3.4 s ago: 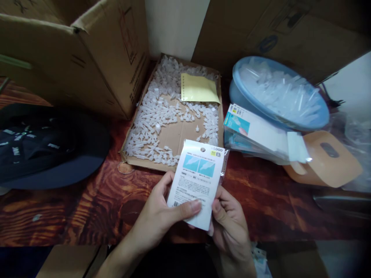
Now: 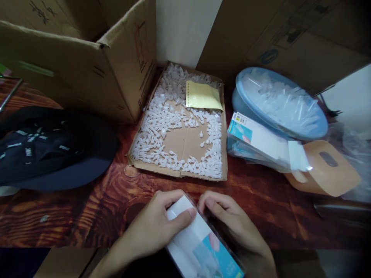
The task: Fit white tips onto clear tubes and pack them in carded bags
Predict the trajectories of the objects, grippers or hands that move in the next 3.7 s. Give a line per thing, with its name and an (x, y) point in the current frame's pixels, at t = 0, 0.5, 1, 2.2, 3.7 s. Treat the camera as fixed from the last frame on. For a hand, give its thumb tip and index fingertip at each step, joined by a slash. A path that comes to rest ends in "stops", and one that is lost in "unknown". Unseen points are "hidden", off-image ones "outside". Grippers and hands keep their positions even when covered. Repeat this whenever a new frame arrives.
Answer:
carded bag with teal and white insert: (200, 243) (201, 245) (203, 246) (199, 245) (200, 253)
left hand: (197, 208)/(190, 217) (198, 211)/(191, 222) (199, 211)/(190, 223) (198, 205)/(192, 222) (201, 214)/(201, 220)
right hand: (205, 198)/(201, 216) (200, 202)/(203, 219) (198, 202)/(204, 219) (200, 206)/(198, 214) (204, 219)/(209, 234)

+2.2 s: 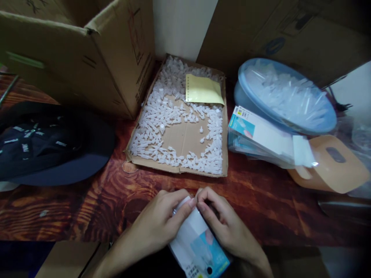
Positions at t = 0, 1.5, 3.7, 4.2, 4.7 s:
carded bag with teal and white insert: (197, 241) (198, 249) hidden hidden hidden
carded bag with teal and white insert: (264, 134) (264, 134) (264, 134) (271, 122) outside
left hand: (196, 201)/(191, 218) (199, 210)/(199, 216) (249, 89)/(228, 110) (252, 100)/(234, 116) outside/(201, 7)
right hand: (199, 202)/(197, 210) (203, 215)/(208, 230) unknown

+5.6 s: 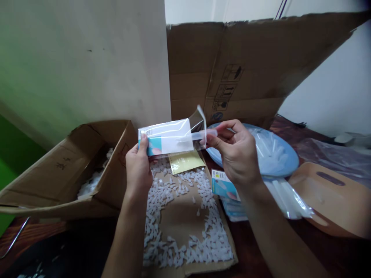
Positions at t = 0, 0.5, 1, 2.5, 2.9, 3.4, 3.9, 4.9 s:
carded bag with teal and white insert: (169, 137) (170, 131) (170, 140) (193, 222) stops
clear capped tube: (197, 136) (172, 140) (165, 149) (185, 217) stops
clear plastic tube: hidden hidden hidden hidden (210, 153) (211, 153) (202, 156) (196, 151)
white adhesive backing strip: (203, 124) (205, 117) (207, 135) (203, 276) stops
left hand: (149, 132)/(153, 142) (157, 133)/(156, 133) (154, 137)/(156, 140) (193, 182)/(195, 186) (193, 183)/(195, 182) (200, 180)/(200, 179) (186, 153)/(184, 151) (179, 145)/(177, 146)
right hand: (204, 134)/(218, 130) (196, 149)/(186, 130) (208, 142)/(200, 124) (213, 154)/(211, 152) (201, 158)/(207, 157) (202, 157)/(206, 157) (196, 153)/(185, 147) (193, 149)/(186, 144)

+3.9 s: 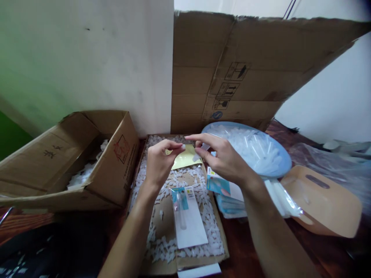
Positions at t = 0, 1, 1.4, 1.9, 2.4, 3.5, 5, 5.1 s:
clear plastic tube: (202, 152) (197, 146) (196, 143) (193, 149) (189, 149) (199, 146) (189, 145) (193, 142)
small white tip: (183, 146) (180, 142) (181, 143) (178, 148) (178, 149) (187, 145) (175, 144) (175, 143)
left hand: (185, 148)/(184, 146) (179, 140)/(177, 141) (181, 137)/(179, 148) (181, 137)/(171, 158) (181, 136)/(168, 158) (166, 159)/(169, 156) (185, 150)/(184, 144) (183, 148)/(181, 142)
right hand: (196, 148)/(185, 141) (193, 144)/(187, 138) (191, 144)/(194, 141) (189, 149)/(193, 154) (188, 150)/(192, 159) (200, 140)/(206, 148) (192, 143)/(189, 143) (190, 146)/(190, 136)

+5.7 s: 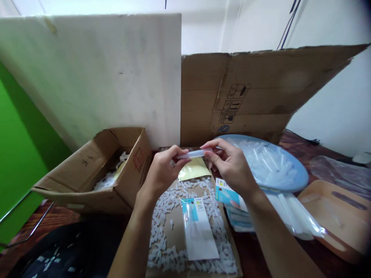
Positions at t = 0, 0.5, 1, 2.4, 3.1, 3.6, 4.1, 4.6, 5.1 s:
carded bag with teal and white insert: (199, 229) (199, 229) (199, 229) (185, 165) (200, 149) (212, 152) (228, 206) (226, 215) (225, 215)
clear capped tube: (191, 222) (191, 222) (191, 222) (177, 171) (189, 160) hidden hidden hidden hidden
clear plastic tube: (198, 154) (206, 152) (213, 167) (242, 145) (199, 153) hidden hidden hidden hidden
small white tip: (184, 156) (193, 157) hidden (223, 156) hidden hidden hidden hidden hidden
small clear cap: (181, 157) (191, 158) hidden (219, 158) hidden hidden hidden hidden hidden
white adhesive backing strip: hidden hidden hidden (199, 171) (239, 138) (235, 125) (202, 156) (193, 168) (191, 166)
left hand: (191, 163)/(188, 161) (198, 158)/(196, 157) (210, 182)/(213, 196) (174, 158)/(171, 163) (176, 147)/(180, 152) (198, 173)/(197, 169) (200, 161)/(204, 155) (195, 165)/(196, 168) (190, 167)/(192, 170)
right hand: (203, 154)/(202, 153) (215, 149)/(206, 145) (216, 168)/(203, 168) (248, 140)/(262, 134) (221, 149)/(207, 149) (235, 133)/(224, 136) (202, 162)/(196, 163) (198, 169)/(200, 180) (195, 172)/(195, 183)

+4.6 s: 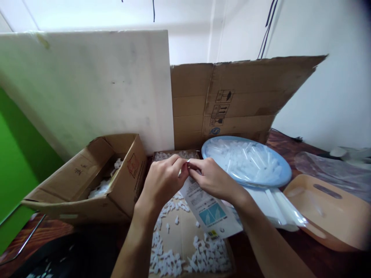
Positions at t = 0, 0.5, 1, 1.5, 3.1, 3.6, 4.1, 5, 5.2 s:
carded bag with teal and white insert: (211, 206) (209, 206) (209, 205) (206, 206) (212, 197) (213, 195) (221, 194) (166, 215) (162, 230)
white adhesive backing strip: (184, 167) (182, 166) (179, 170) (174, 170) hidden hidden (105, 179) hidden hidden
left hand: (186, 164)/(187, 167) (181, 167)/(183, 169) (176, 171)/(179, 173) (175, 168)/(174, 171) (99, 162)/(93, 168) unknown
right hand: (188, 167)/(191, 178) (185, 170)/(186, 181) (183, 175)/(184, 184) (181, 174)/(174, 180) (190, 164)/(187, 168) (193, 163)/(188, 165) (201, 154)/(196, 159) (179, 185)/(162, 185) (188, 203)/(184, 191)

